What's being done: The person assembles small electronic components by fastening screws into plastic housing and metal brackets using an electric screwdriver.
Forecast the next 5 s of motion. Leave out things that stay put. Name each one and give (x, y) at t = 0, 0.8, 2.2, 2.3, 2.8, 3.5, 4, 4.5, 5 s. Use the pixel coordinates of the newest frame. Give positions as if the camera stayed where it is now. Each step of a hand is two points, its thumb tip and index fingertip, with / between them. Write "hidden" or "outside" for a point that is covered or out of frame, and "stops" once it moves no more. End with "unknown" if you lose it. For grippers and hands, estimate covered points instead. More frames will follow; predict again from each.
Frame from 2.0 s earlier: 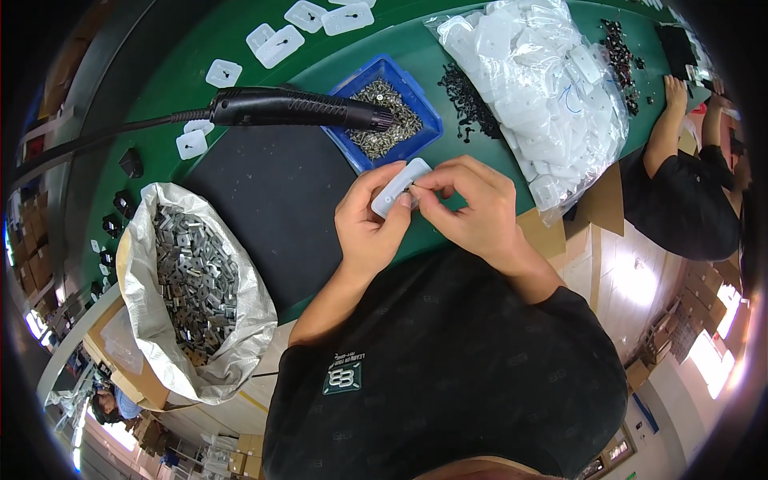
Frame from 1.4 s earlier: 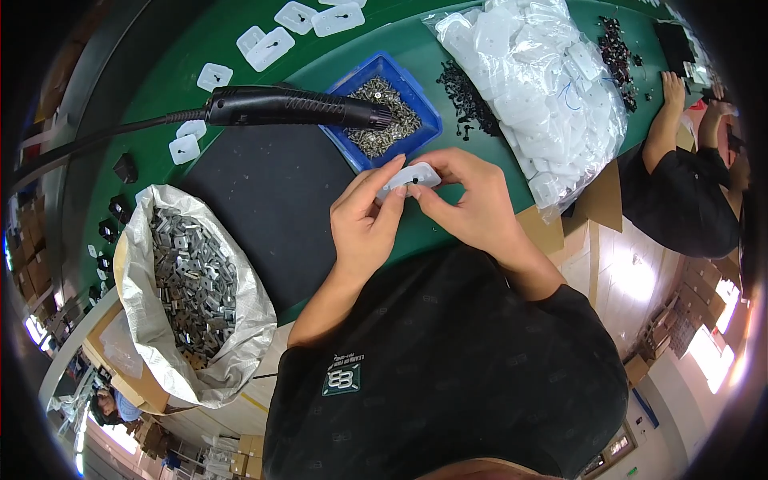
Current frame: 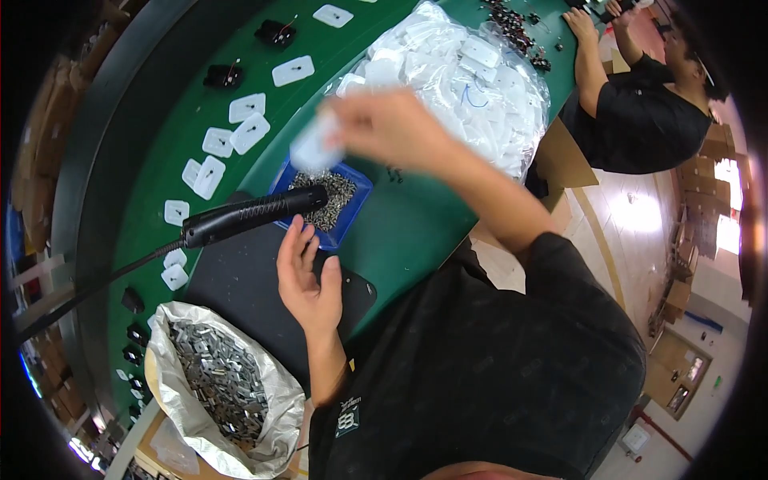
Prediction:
white plastic cover: (317, 144) (281, 86) stops
white plastic cover: hidden hidden (379, 254) (381, 251) (374, 239) (370, 237) stops
small black plastic pin: hidden hidden hidden (408, 168) (396, 207) (371, 243) stops
left hand: (323, 254)/(288, 226) (344, 261)/(346, 250) (372, 262)/(375, 253) (376, 262)/(376, 252) (369, 251)/(369, 241) stops
right hand: (331, 144)/(338, 127) (474, 62)/(479, 37) (415, 174)/(413, 167) (417, 174)/(415, 168) (410, 213)/(394, 197) (384, 244)/(381, 236) stops

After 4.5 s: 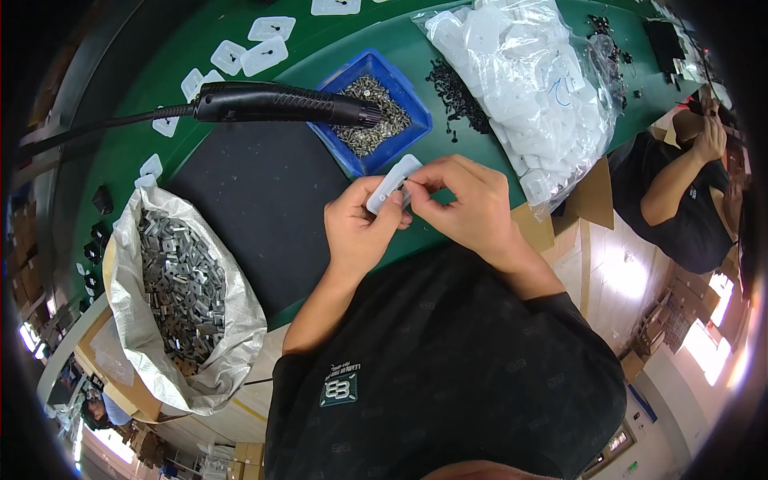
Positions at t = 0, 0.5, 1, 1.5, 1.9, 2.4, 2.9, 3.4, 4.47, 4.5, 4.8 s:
white plastic cover: (394, 184) (390, 183) (396, 186) (390, 192) outside stops
white plastic cover: hidden hidden hidden hidden hidden hidden (590, 137) (396, 211) (400, 192) stops
small black plastic pin: (401, 186) (399, 184) hidden hidden hidden outside outside outside hidden hidden hidden
left hand: (397, 193)/(398, 185) (392, 191)/(394, 185) (394, 191)/(395, 182) (386, 196)/(389, 189) (331, 188)/(328, 158) (358, 215)/(362, 203) (409, 208)/(412, 170) (377, 194)/(390, 177) (403, 205)/(404, 182) stops
right hand: (415, 186)/(423, 180) (414, 186)/(422, 176) (410, 190)/(412, 161) (407, 193)/(415, 175) outside (558, 30)/(564, 22) (561, 126)/(572, 107) (461, 148)/(467, 137) (424, 196)/(427, 191) stops

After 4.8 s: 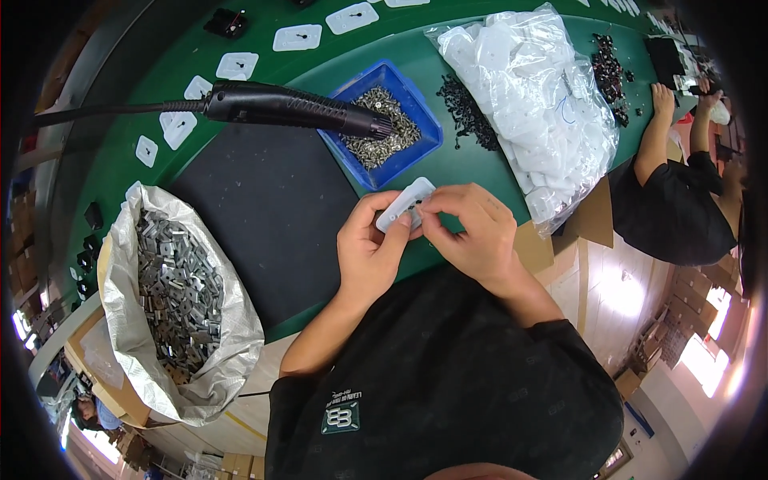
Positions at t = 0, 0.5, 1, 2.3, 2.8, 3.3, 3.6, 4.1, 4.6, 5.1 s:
black electric screwdriver: (294, 108) (294, 108) (294, 108) (294, 108) (294, 108) (327, 68) (480, 89) (465, 110) (489, 96) (479, 104)
white plastic cover: (404, 204) (402, 203) (407, 212) (363, 7) (342, 5) (278, 22) stops
black plastic housing with red wire: (226, 23) (226, 23) (226, 23) (226, 23) (223, 39) (299, 188) (285, 207) stops
small metal bracket: hidden hidden hidden hidden hidden hidden hidden (199, 289) (288, 218) (291, 198)
left hand: (406, 215)/(407, 197) (403, 213)/(403, 195) (404, 217)/(407, 202) (213, 131)/(199, 119) (237, 47)/(198, 32) (326, 202)/(267, 169) (222, 261)/(196, 265) (198, 293)/(190, 296) (290, 226)/(276, 223) (291, 202)/(276, 196)
right hand: (426, 209)/(432, 203) (424, 209)/(427, 203) (418, 218)/(423, 186) (373, 6)/outside outside (337, 103)/(314, 56) (466, 86)/(464, 10) (423, 144)/(417, 70) (481, 103)/(483, 19) (481, 128)/(467, 43)

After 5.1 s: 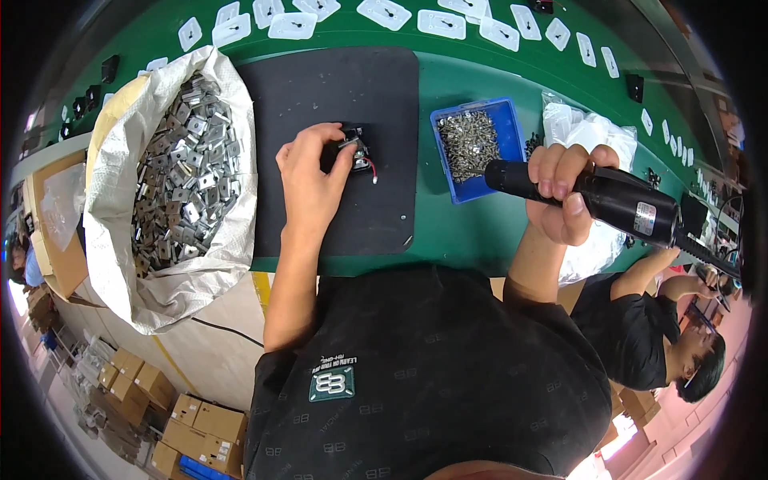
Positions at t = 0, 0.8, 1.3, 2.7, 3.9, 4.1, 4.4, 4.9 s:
black electric screwdriver: (586, 196) (592, 210) (607, 225) (420, 163) (606, 173) (598, 179) (607, 196) (587, 206)
black plastic housing with red wire: (352, 150) (363, 141) (363, 141) (345, 154) (291, 26) (283, 8) stops
black plastic housing with red wire: outside outside outside outside outside outside outside (361, 162)
small metal bracket: (350, 145) (353, 144) (355, 142) (346, 147) hidden hidden hidden (280, 5)
left hand: (351, 150)/(343, 137) (414, 169)/(412, 151) (468, 175)/(467, 164) (370, 177)/(352, 122) outside outside outside (377, 183)/(376, 120)
right hand: (571, 206)/(598, 148) (575, 216)/(616, 172) (603, 248)/(640, 196) (395, 150)/(432, 115) (551, 143)/(600, 120) (540, 149)/(586, 125) (550, 158)/(596, 135) (550, 175)/(599, 156)

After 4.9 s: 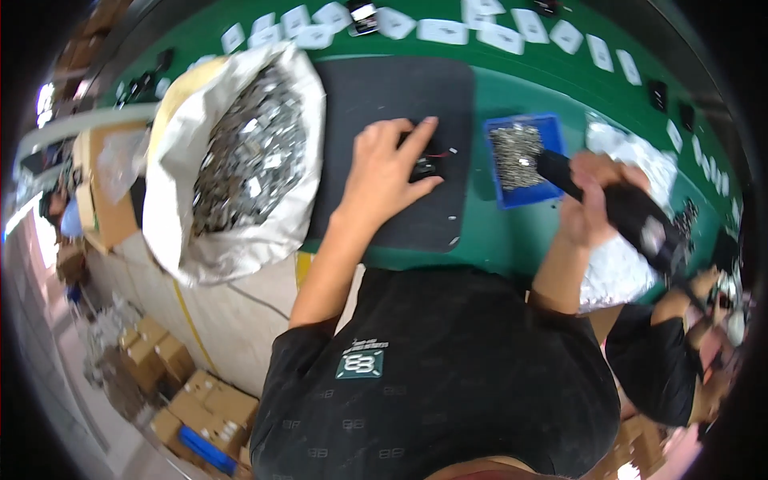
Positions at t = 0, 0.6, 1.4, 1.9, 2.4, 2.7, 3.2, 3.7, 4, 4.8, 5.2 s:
black electric screwdriver: (612, 206) (610, 215) (618, 218) (615, 209) (624, 229) (633, 246) (633, 247) (634, 247) (634, 243) (623, 232) (554, 187)
small metal bracket: hidden hidden (296, 135) (414, 157) (420, 149) stops
left hand: (430, 183)/(433, 123) (272, 172)/(264, 162) (299, 142)/(292, 137) (413, 165)/(405, 157) (438, 159)/(430, 130) (516, 200)/(515, 179) (518, 192)/(513, 183) (516, 192)/(517, 183) (516, 190)/(515, 185) (403, 164)/(418, 163) (429, 186)/(405, 125)
right hand: (584, 182)/(628, 167) (586, 213)/(627, 173) (591, 210)/(634, 175) (580, 195)/(623, 163) (609, 231)/(649, 188) (630, 265)/(673, 217) (630, 264)/(669, 215) (631, 258)/(669, 213) (629, 256)/(667, 208) (611, 233)/(649, 191) (523, 187)/(565, 133)

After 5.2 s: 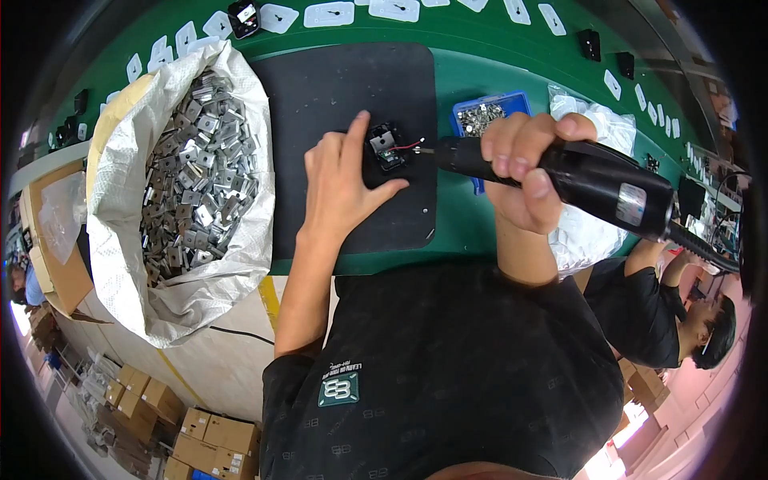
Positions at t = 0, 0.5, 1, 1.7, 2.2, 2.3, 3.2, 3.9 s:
black electric screwdriver: (558, 176) (504, 151) (493, 155) (597, 189) (674, 215) (668, 190) (632, 179) (615, 187)
black plastic housing with red wire: (386, 146) (390, 149) (394, 146) (452, 147) (468, 147) (460, 64) (436, 20) (436, 20)
black plastic housing with red wire: hidden hidden hidden hidden hidden hidden outside (383, 151)
small metal bracket: (383, 142) (390, 143) (391, 141) (452, 140) (461, 137) (453, 56) (434, 16) (434, 16)
left hand: (394, 178)/(364, 116) (405, 170)/(381, 127) (408, 169)/(383, 127) (448, 173)/(445, 115) (446, 188)/(458, 107) (459, 108)/(432, 22) outside (332, 177)/(335, 134)
right hand: (525, 178)/(566, 118) (449, 147)/(494, 102) (422, 156)/(459, 123) (597, 200)/(648, 130) (699, 256)/(728, 215) (674, 214)/(702, 168) (636, 185)/(665, 157) (607, 181)/(637, 148)

